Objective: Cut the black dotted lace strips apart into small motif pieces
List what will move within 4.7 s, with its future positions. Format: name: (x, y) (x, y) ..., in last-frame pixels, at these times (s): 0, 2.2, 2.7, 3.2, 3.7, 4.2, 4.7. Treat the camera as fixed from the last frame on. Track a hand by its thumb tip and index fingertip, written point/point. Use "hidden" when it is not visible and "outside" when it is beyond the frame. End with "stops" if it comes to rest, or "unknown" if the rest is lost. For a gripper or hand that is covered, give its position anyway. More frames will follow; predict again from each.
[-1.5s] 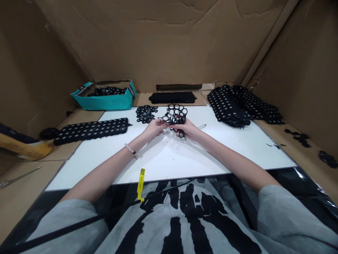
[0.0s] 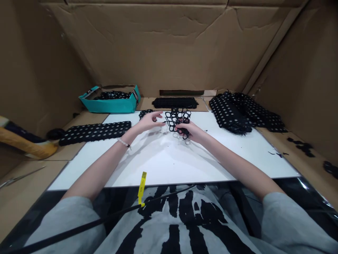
black dotted lace strip: (96, 132) (98, 133) (117, 130) (156, 136) stops
white craft knife: (205, 131) (205, 131) (190, 136) (204, 117) (202, 128) (203, 126) (200, 128)
left hand: (160, 123)/(161, 116) (122, 127)/(122, 123) (139, 119)/(139, 120) (180, 133)/(179, 133) stops
right hand: (175, 127)/(179, 126) (219, 98)/(219, 97) (202, 134)/(199, 134) (194, 122)/(190, 128) (186, 131)/(186, 129) (185, 129)/(187, 129) (184, 130)/(184, 130)

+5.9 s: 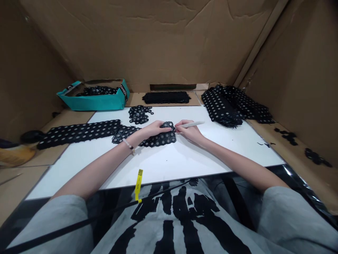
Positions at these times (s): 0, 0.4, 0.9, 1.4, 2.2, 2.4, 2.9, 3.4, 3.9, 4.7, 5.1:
black dotted lace strip: (144, 137) (147, 137) (147, 137) (147, 138) (147, 138) (146, 139) (148, 139) (147, 139) (147, 139) (151, 138) (152, 140)
left hand: (172, 130)/(168, 132) (173, 130)/(171, 131) (172, 130)/(171, 132) (171, 133)/(167, 134) (173, 133)/(164, 135) (172, 133)/(161, 134) (172, 128)/(170, 131) (172, 128)/(172, 132) (172, 129)/(172, 132) (170, 130)/(168, 131) (173, 131)/(172, 132)

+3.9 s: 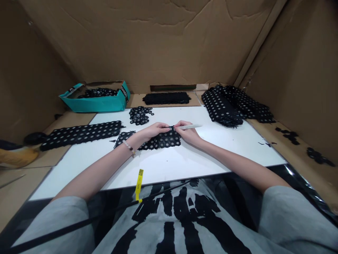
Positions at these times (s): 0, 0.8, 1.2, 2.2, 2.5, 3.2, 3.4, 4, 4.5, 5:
black dotted lace strip: (148, 140) (152, 139) (153, 140) (154, 140) (154, 140) (155, 138) (156, 140) (154, 140) (155, 139) (152, 138)
white craft knife: (187, 127) (192, 122) (190, 124) (191, 125) (187, 127) (193, 113) (195, 108) (195, 115) (191, 121) (190, 123)
left hand: (172, 130)/(172, 133) (170, 131)/(168, 132) (174, 132)/(172, 133) (174, 135)/(166, 136) (173, 135)/(166, 137) (168, 132)/(167, 131) (168, 133)/(167, 132) (168, 132)/(168, 132) (168, 130)/(168, 130) (172, 131)/(168, 134)

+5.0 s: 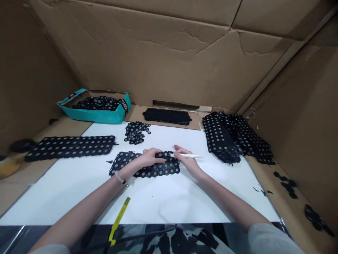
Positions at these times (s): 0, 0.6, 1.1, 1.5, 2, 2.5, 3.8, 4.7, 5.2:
black dotted lace strip: (146, 164) (149, 165) (150, 164) (149, 164) (149, 164) (149, 165) (156, 167) (156, 168) (159, 167)
right hand: (175, 154)/(175, 156) (175, 158)/(176, 159) (176, 154)/(176, 155) (171, 155)/(172, 156) (171, 156)/(172, 157) (170, 159)/(170, 161) (172, 156)/(172, 158) (171, 160)/(172, 162) (174, 156)/(175, 158)

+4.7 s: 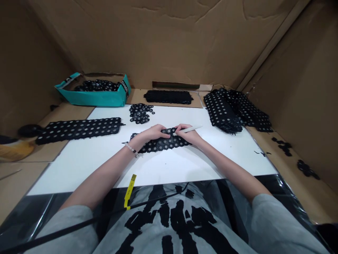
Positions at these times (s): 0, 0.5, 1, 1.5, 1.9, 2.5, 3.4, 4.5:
black dotted lace strip: (162, 141) (165, 141) (165, 141) (166, 141) (165, 141) (170, 141) (169, 141) (174, 141)

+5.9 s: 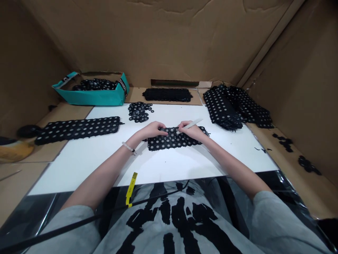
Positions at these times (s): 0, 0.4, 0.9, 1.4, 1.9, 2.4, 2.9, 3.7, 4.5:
white craft knife: (190, 125) (187, 126) (187, 127) (186, 128) (190, 125) (185, 127) (183, 129) (185, 129) (180, 125)
left hand: (169, 134)/(166, 134) (170, 132)/(167, 133) (167, 138)/(165, 135) (168, 138)/(164, 137) (168, 134)/(166, 133) (168, 133)/(166, 132) (168, 133)/(167, 134) (168, 136)/(162, 136) (163, 131)/(162, 131)
right hand: (178, 130)/(179, 132) (174, 128)/(176, 130) (174, 129)/(175, 131) (173, 131)/(175, 134) (178, 130)/(179, 132) (174, 127)/(175, 129) (172, 129)/(173, 131) (172, 130)/(174, 133) (169, 126)/(170, 128)

